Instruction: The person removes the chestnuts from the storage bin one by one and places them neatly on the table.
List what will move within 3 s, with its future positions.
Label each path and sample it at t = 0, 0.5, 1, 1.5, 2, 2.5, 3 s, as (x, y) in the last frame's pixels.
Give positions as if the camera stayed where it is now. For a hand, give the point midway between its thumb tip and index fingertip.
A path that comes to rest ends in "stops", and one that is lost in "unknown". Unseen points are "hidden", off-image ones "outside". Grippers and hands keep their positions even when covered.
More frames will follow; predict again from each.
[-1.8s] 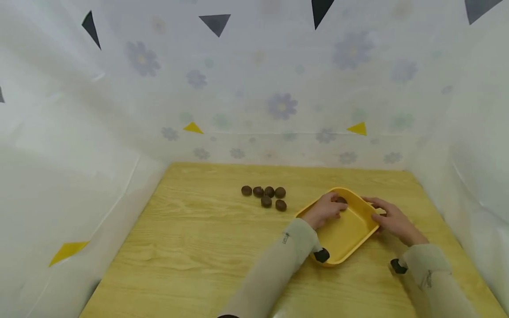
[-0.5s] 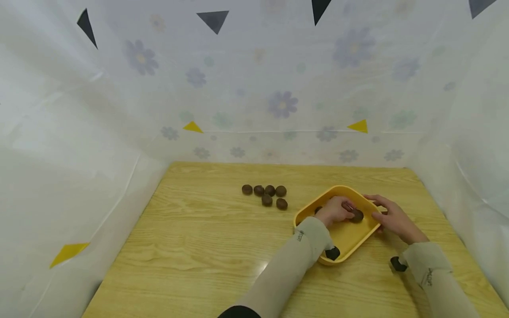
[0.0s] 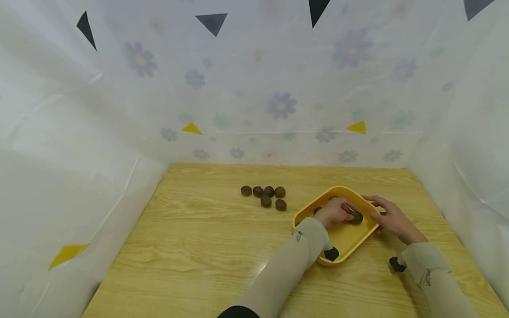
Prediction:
brown chestnut: (356, 217) (357, 218) (357, 215) (360, 210) (363, 205) (360, 198) (350, 192)
left hand: (358, 215) (358, 217) (359, 214) (361, 208) (364, 204) (361, 198) (351, 191)

